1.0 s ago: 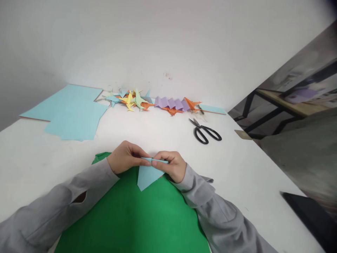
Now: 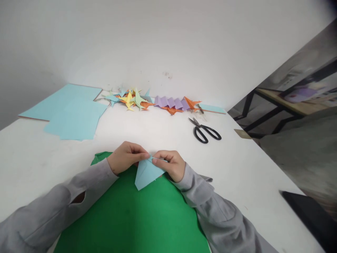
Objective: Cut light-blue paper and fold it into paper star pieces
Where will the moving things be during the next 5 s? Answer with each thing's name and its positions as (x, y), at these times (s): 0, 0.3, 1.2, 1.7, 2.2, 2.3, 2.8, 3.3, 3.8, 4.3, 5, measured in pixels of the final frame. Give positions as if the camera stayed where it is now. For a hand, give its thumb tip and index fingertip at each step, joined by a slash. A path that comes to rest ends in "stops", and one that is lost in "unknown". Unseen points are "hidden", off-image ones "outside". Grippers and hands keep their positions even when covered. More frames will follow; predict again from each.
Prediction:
left hand: (152, 156)/(149, 160) (151, 155)/(148, 160) (153, 159)/(147, 163) (154, 153)/(143, 161) (152, 148)/(144, 157) (152, 153)/(142, 158) (153, 158)/(144, 164) (154, 159)/(143, 166) (149, 152)/(143, 159) (149, 151)/(142, 159) (153, 159)/(146, 162)

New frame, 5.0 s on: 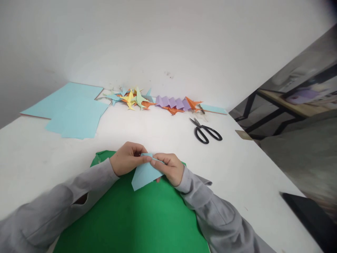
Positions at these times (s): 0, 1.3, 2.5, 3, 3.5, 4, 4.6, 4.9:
folded light-blue paper piece: (147, 172) (146, 173) (151, 179) (151, 179) (151, 179) (151, 179) (150, 185) (149, 185)
left hand: (154, 158)/(147, 161) (153, 160)/(145, 163) (147, 164)/(147, 170) (151, 163)/(146, 169) (150, 164)/(145, 169) (153, 166)/(145, 168) (150, 167)/(143, 172) (150, 164)/(143, 170)

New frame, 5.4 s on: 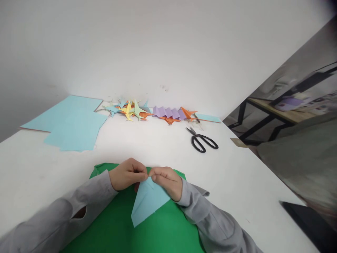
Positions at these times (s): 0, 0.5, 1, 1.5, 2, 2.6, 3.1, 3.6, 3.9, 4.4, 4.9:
folded light-blue paper piece: (148, 200) (150, 190) (150, 187) (156, 156) stops
left hand: (148, 177)/(141, 185) (153, 170)/(143, 178) (153, 170)/(143, 175) (150, 157)/(149, 161) (151, 159)/(147, 169) (154, 165)/(151, 173) (152, 165)/(149, 173) (153, 166)/(148, 172) (154, 167)/(149, 173) stops
right hand: (150, 176)/(150, 184) (146, 174)/(159, 180) (148, 169)/(155, 176) (152, 164)/(151, 171) (151, 167)/(153, 169) (149, 168)/(154, 168) (155, 163)/(154, 168) (155, 163)/(154, 168) (155, 162)/(155, 169) (154, 164)/(154, 169) (151, 166)/(153, 173)

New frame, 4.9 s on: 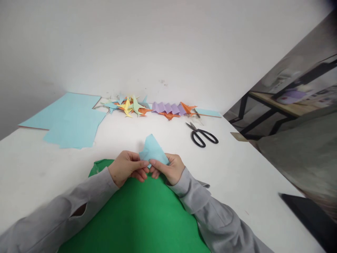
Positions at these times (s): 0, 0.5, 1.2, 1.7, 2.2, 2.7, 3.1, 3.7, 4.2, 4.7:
left hand: (154, 162)/(148, 169) (156, 162)/(150, 171) (157, 163)/(149, 172) (150, 162)/(149, 167) (149, 164)/(149, 170) (155, 169)/(147, 176) (152, 169)/(146, 175) (155, 175)/(148, 177) (154, 164)/(145, 170) (153, 168)/(144, 171)
right hand: (149, 160)/(152, 168) (150, 160)/(153, 167) (151, 161)/(153, 168) (152, 157)/(154, 166) (152, 159)/(154, 167) (148, 169)/(150, 171) (152, 168)/(149, 173) (149, 167)/(151, 171) (149, 164)/(149, 167) (148, 168)/(150, 165)

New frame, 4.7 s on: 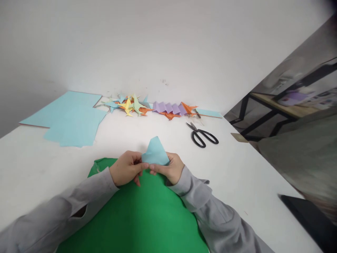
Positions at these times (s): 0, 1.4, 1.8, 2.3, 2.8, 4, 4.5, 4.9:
folded light-blue paper piece: (155, 153) (153, 157) (153, 161) (152, 156) (151, 160) (155, 151) (153, 153) (153, 155)
left hand: (153, 167)/(145, 170) (152, 158)/(146, 167) (152, 161)/(147, 171) (149, 154)/(144, 166) (146, 149)/(142, 158) (153, 159)/(148, 164) (151, 155)/(144, 161) (149, 157)/(144, 163)
right hand: (148, 167)/(150, 164) (145, 172)/(150, 171) (145, 175)/(150, 177) (151, 160)/(155, 163) (148, 168)/(151, 172) (148, 165)/(153, 169) (150, 161)/(153, 170) (151, 161)/(153, 172)

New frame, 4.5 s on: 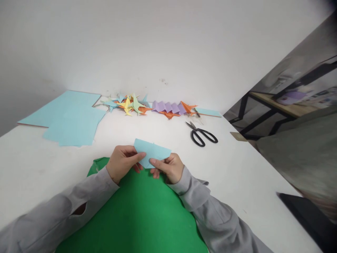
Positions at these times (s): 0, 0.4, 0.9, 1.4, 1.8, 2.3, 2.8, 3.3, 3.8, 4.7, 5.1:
folded light-blue paper piece: (152, 153) (152, 154) (154, 148) (155, 148) (155, 150) (156, 149) (154, 154) (155, 176) (153, 162) (147, 158) (144, 159)
left hand: (150, 155)/(143, 161) (148, 156)/(143, 162) (153, 162)/(146, 167) (148, 155)/(140, 159) (151, 158)/(142, 165) (153, 160)/(146, 166) (149, 155)/(143, 165) (152, 163)/(143, 173) (149, 155)/(145, 160) (145, 148)/(144, 153) (142, 150)/(142, 152)
right hand: (149, 160)/(152, 169) (150, 160)/(152, 171) (151, 159)/(153, 167) (152, 157)/(153, 168) (150, 158)/(151, 164) (151, 157)/(152, 164) (148, 161)/(150, 167) (151, 160)/(154, 167) (163, 144)/(160, 158) (154, 162)/(143, 154) (163, 154)/(155, 146)

